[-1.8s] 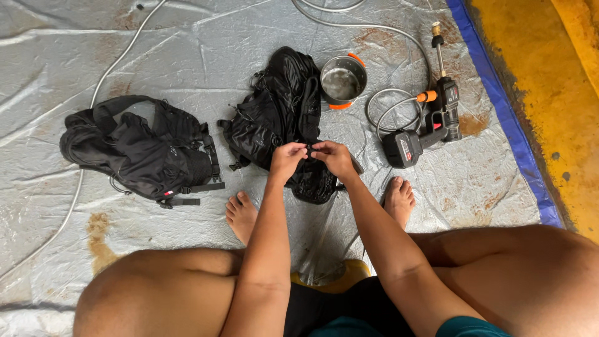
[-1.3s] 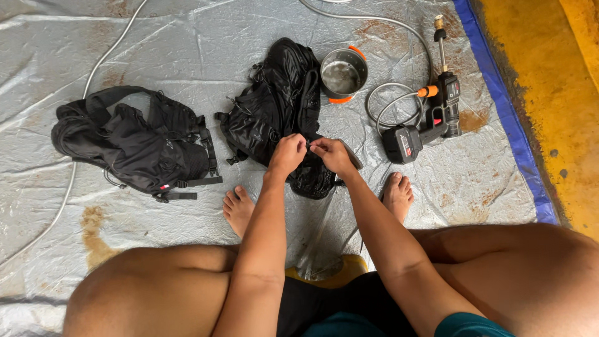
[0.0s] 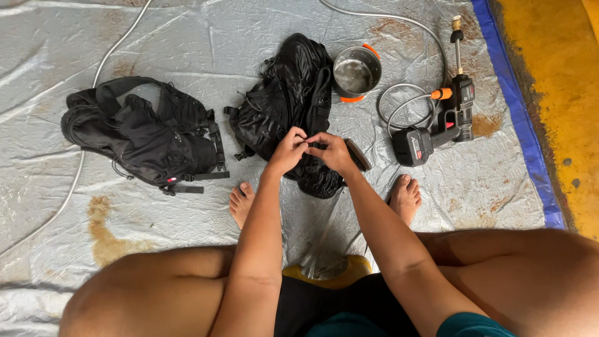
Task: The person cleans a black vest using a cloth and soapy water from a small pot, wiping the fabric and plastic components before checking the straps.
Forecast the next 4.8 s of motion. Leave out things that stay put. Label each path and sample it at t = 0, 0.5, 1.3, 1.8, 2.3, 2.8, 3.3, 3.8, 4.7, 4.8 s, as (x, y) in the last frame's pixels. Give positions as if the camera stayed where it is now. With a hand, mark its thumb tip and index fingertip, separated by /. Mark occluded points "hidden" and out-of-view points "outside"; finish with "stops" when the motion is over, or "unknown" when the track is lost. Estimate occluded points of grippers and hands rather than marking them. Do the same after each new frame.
left hand: (305, 144)/(305, 137) (314, 155)/(314, 145) (310, 149)/(307, 138) (313, 153)/(310, 144) (312, 146)/(311, 142) (309, 145)/(310, 145) (310, 141)/(311, 139) (307, 146)/(306, 146) (313, 142)/(316, 137) (315, 144)/(317, 140)
right hand: (304, 150)/(306, 140) (320, 151)/(315, 144) (313, 147)/(314, 140) (315, 148)/(316, 143) (313, 144)/(314, 140) (314, 146)/(315, 140) (309, 149)/(312, 137) (310, 148)/(310, 138) (315, 144)/(317, 138) (314, 146)/(317, 138)

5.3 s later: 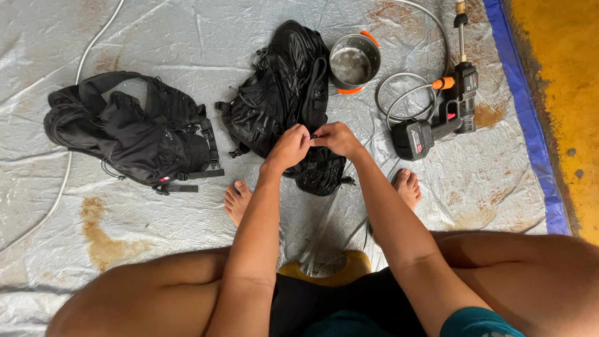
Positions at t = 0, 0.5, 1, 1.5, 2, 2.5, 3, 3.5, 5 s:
left hand: (307, 138)/(305, 140) (306, 134)/(308, 133) (303, 132)/(303, 132) (295, 133)/(294, 133) (301, 137)/(302, 137) (298, 134)/(302, 139) (294, 134)/(291, 135) (300, 133)/(293, 142) (297, 138)/(292, 138)
right hand: (310, 145)/(312, 137) (306, 138)/(308, 127) (302, 135)/(309, 125) (300, 137)/(303, 127) (299, 139)/(302, 128) (298, 138)/(303, 127) (298, 143)/(302, 132) (304, 143)/(308, 132) (303, 141)/(306, 136)

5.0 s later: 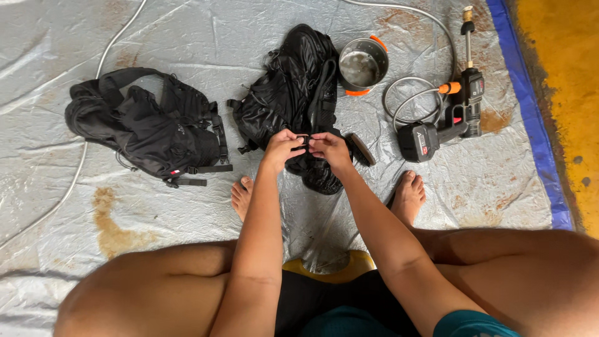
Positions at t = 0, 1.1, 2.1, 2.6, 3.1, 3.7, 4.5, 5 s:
brown scrub brush: (360, 149) (360, 149) (360, 149) (382, 143) (367, 93) (366, 55) (345, 111) (350, 114)
left hand: (304, 139)/(299, 139) (307, 142)/(305, 136) (303, 146)/(305, 138) (320, 155)/(323, 152) (325, 140)/(329, 119) (325, 128)/(327, 123) (320, 123)/(318, 118) (330, 142)/(328, 137)
right hand: (310, 142)/(312, 138) (319, 141)/(320, 135) (330, 177)/(334, 148) (374, 153)/(386, 133) (354, 118)/(369, 101) (358, 84)/(365, 67) (343, 141)/(341, 123) (345, 135)/(351, 123)

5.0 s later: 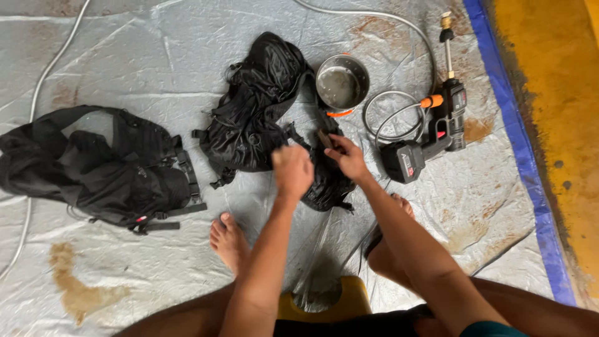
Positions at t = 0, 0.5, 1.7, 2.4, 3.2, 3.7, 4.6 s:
brown scrub brush: (327, 141) (303, 138) (314, 154) (329, 148) (337, 75) (292, 153) (306, 156)
left hand: (308, 161)/(305, 156) (336, 193)/(320, 163) (329, 200)/(323, 169) (293, 161)/(296, 129) (320, 164)/(304, 144) (299, 180)/(294, 161) (298, 184)/(292, 158)
right hand: (324, 150)/(329, 135) (308, 149)/(300, 133) (317, 162)/(309, 153) (334, 159)/(329, 146) (333, 90)/(334, 69) (291, 164)/(293, 145) (304, 161)/(309, 144)

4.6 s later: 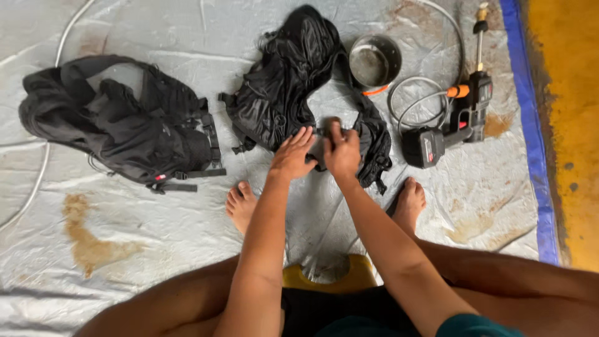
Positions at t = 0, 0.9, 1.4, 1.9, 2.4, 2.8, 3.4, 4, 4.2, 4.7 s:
brown scrub brush: (332, 133) (347, 133) (336, 131) (350, 131) (363, 136) (358, 135) (337, 129) (335, 128) (356, 136) (351, 136)
left hand: (317, 163)/(313, 137) (331, 134)/(324, 122) (320, 129)/(323, 131) (322, 130)/(324, 132) (328, 138)/(330, 126) (334, 135)/(324, 131) (324, 134)/(321, 134) stops
right hand: (327, 140)/(334, 123) (341, 142)/(353, 127) (327, 139)/(338, 126) (344, 139)/(354, 124) (356, 143)/(367, 130) (349, 144)/(361, 131) (333, 140)/(341, 123) (332, 138)/(339, 123) (348, 147)/(357, 131) (345, 148)/(351, 132)

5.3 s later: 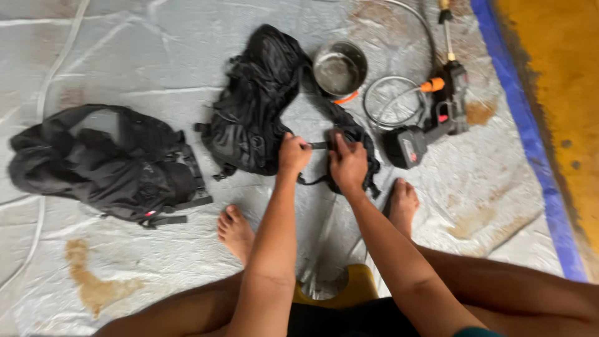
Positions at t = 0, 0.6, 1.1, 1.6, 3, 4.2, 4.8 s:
brown scrub brush: (336, 141) (314, 140) (302, 143) (335, 132) (329, 132) stops
left hand: (309, 145)/(306, 146) (290, 157)/(292, 144) (280, 157)/(282, 140) (287, 164)/(292, 140) (301, 160)/(301, 154) (298, 162)/(297, 157) (296, 163)/(295, 162)
right hand: (332, 153)/(338, 137) (311, 151)/(314, 135) (301, 156)/(301, 137) (331, 143)/(337, 123) (306, 162)/(302, 154) (304, 160)/(304, 154) (302, 163)/(305, 160)

